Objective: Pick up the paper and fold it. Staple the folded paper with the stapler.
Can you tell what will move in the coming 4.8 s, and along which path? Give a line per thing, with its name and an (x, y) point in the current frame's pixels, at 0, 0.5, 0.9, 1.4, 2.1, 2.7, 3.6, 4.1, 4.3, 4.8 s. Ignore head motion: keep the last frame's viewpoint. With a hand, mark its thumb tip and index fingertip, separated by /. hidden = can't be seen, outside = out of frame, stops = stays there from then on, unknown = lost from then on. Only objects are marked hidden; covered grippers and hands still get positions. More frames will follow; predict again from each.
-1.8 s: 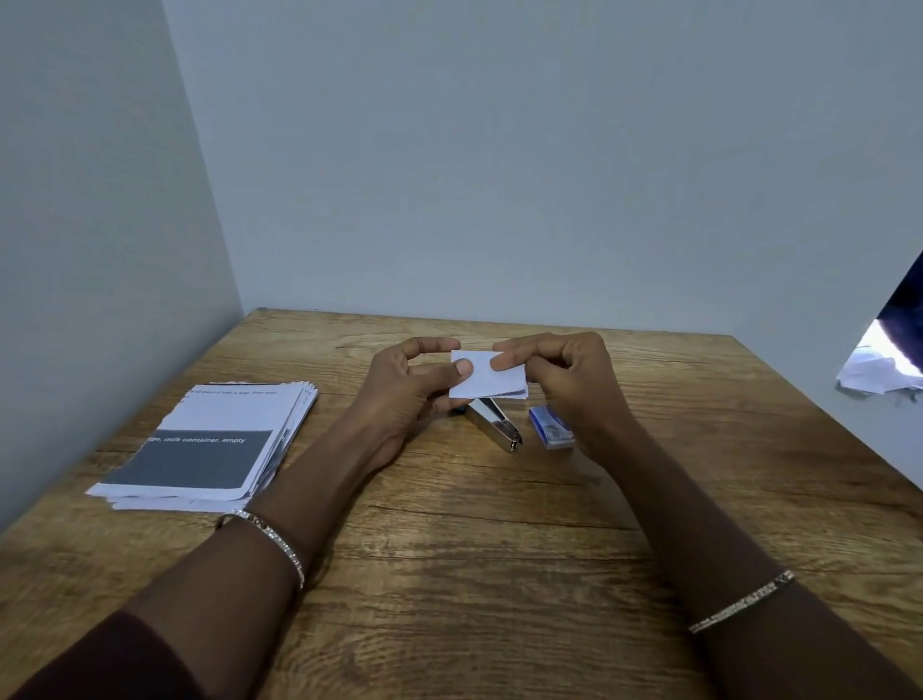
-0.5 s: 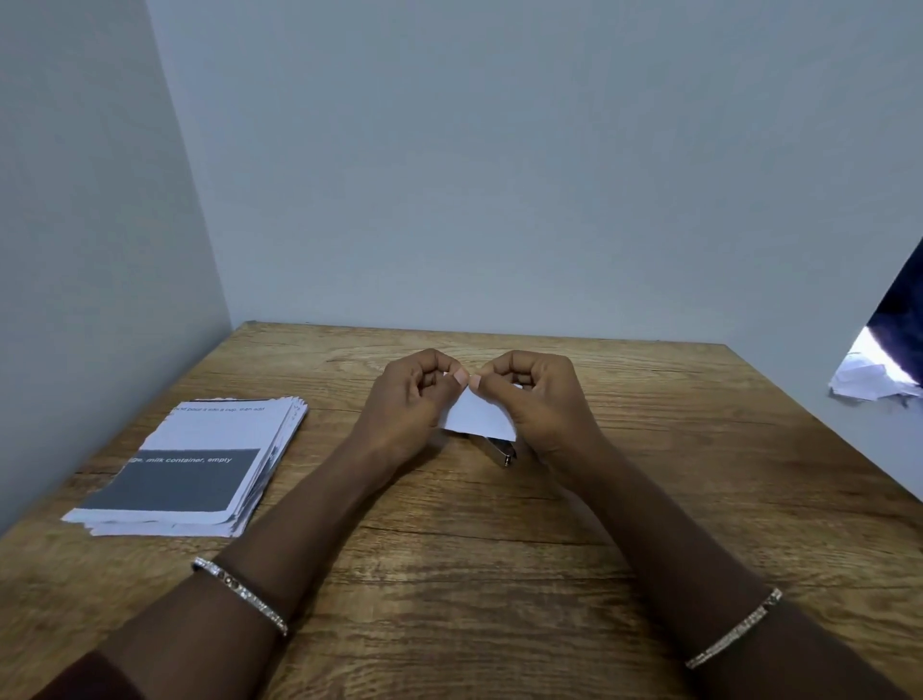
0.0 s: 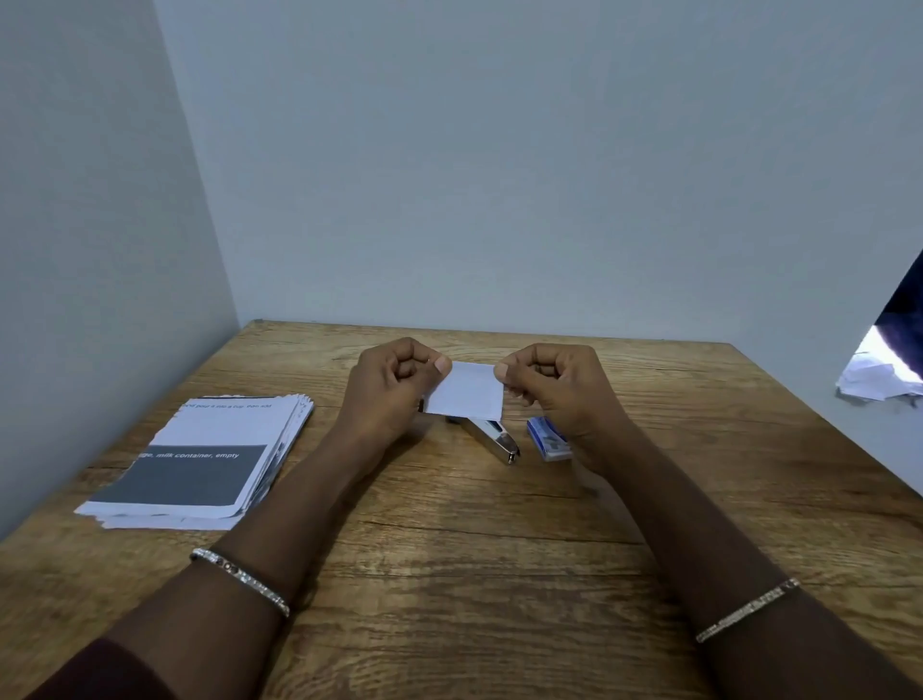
small folded white paper: (467, 391) (463, 355) (449, 357) (436, 343) (458, 336) (469, 339) (459, 342) (466, 344) (461, 344) (449, 343)
metal stapler with blue tip: (490, 434) (490, 434) (490, 434) (473, 397) (468, 384) (478, 377) (488, 385) (494, 387) stops
left hand: (444, 359)/(445, 370) (424, 329)/(435, 366) (428, 361)/(425, 362) (418, 353)/(412, 363) (439, 346)/(429, 362) (452, 350)/(441, 362) (444, 347)/(432, 359) (449, 348)/(442, 357) (441, 346)/(434, 357) (433, 344)/(423, 356)
right hand: (501, 368)/(500, 378) (508, 348)/(505, 352) (481, 387)/(498, 354) (462, 402)/(474, 396) (468, 378)/(464, 370) (479, 375)/(478, 372) (487, 370)/(474, 379) (490, 373)/(484, 377) (487, 370)/(477, 377) (490, 364)/(476, 377)

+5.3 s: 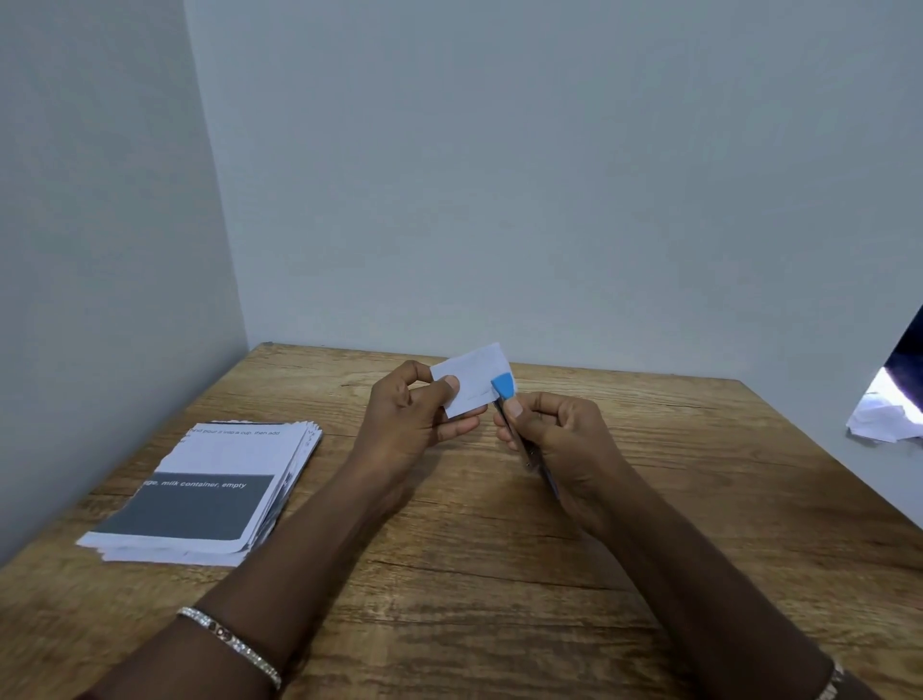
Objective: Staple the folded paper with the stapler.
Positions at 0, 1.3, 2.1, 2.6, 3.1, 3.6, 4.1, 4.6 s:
small folded white paper: (473, 380) (459, 371) (486, 412) (481, 408) (476, 416) (489, 411) (485, 407) (480, 393)
metal stapler with blue tip: (516, 423) (495, 456) (498, 472) stops
left hand: (455, 377)/(450, 383) (435, 370)/(429, 372) (463, 372)/(468, 389) (471, 391)/(480, 386) (484, 398)/(482, 398) (470, 384)/(490, 409) (467, 390)/(470, 390) (435, 367)/(455, 381)
right hand: (507, 401)/(495, 406) (461, 447)/(499, 423) (512, 395)/(502, 388) (516, 400)/(504, 371) (502, 400)/(502, 383) (520, 386)/(505, 387) (503, 398)/(505, 385) (528, 404)/(518, 404)

